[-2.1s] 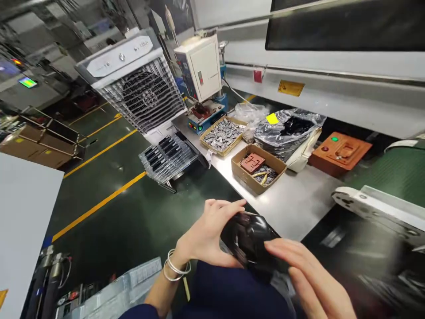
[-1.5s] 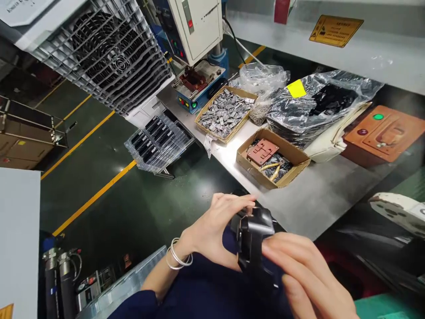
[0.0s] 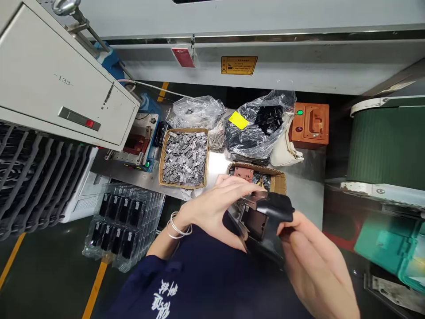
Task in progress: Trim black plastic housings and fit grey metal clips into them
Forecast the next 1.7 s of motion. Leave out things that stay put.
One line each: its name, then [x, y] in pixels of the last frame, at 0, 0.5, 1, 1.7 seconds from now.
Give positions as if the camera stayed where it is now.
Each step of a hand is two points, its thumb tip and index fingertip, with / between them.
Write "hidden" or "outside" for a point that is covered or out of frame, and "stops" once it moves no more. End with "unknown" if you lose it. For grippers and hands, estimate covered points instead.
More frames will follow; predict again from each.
black plastic housing: [264, 223] [269, 237] [272, 239] [256, 237]
left hand: [253, 244]/[263, 194] [253, 257]/[268, 204] [268, 274]/[277, 211] [265, 264]/[273, 208]

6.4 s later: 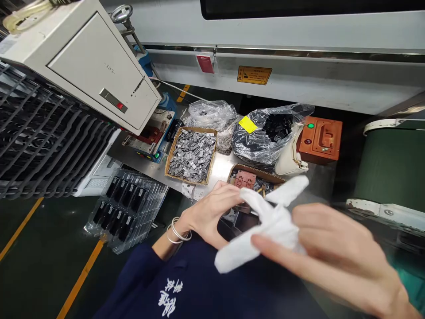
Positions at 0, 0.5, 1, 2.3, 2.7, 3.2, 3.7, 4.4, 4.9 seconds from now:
black plastic housing: [238, 222] [258, 229] [260, 220] [222, 197] [229, 203] [257, 201] [323, 225] [294, 221] [299, 224]
white fabric glove: [267, 226] [301, 215] [325, 207] [282, 189] [262, 197] [277, 198] [270, 199] [264, 199] [308, 202]
left hand: [243, 253]/[254, 206] [244, 255]/[259, 200] [248, 253]/[261, 195] [228, 228]/[236, 178] [235, 235]/[241, 183] [254, 226]/[263, 184] [283, 218]/[317, 191] [258, 209]/[253, 208] [286, 201]/[272, 209]

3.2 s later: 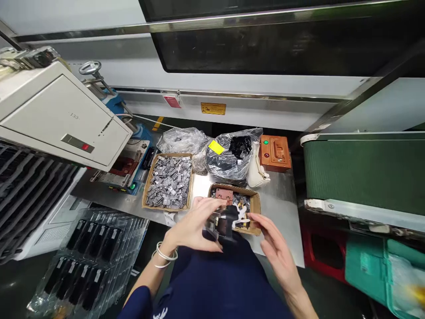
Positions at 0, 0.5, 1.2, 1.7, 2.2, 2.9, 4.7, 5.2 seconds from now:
black plastic housing: [224, 222] [282, 230] [271, 229] [276, 232] stops
white fabric glove: [242, 215] [242, 214] [242, 213] [266, 213] [227, 208] [211, 223] [199, 233] [191, 219]
left hand: [225, 248]/[227, 205] [255, 232]/[272, 202] [239, 225]/[234, 225] [251, 216]/[243, 225] [221, 218]/[220, 228] [205, 221]/[198, 223] unknown
right hand: [259, 233]/[248, 214] [301, 260]/[291, 254] [276, 243]/[274, 245] [253, 229]/[253, 223] [219, 218]/[217, 218] [216, 211]/[213, 218] [176, 266]/[169, 259] [181, 268]/[176, 261]

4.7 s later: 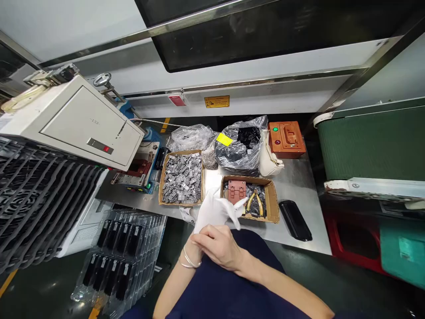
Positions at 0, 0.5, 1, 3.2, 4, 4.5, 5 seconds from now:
white fabric glove: [216, 214] [208, 201] [208, 187] [205, 195] [229, 186] [268, 207] [324, 237]
right hand: [199, 244]/[191, 241] [204, 246]/[198, 242] [211, 221]/[209, 224] [226, 193]/[228, 206] unknown

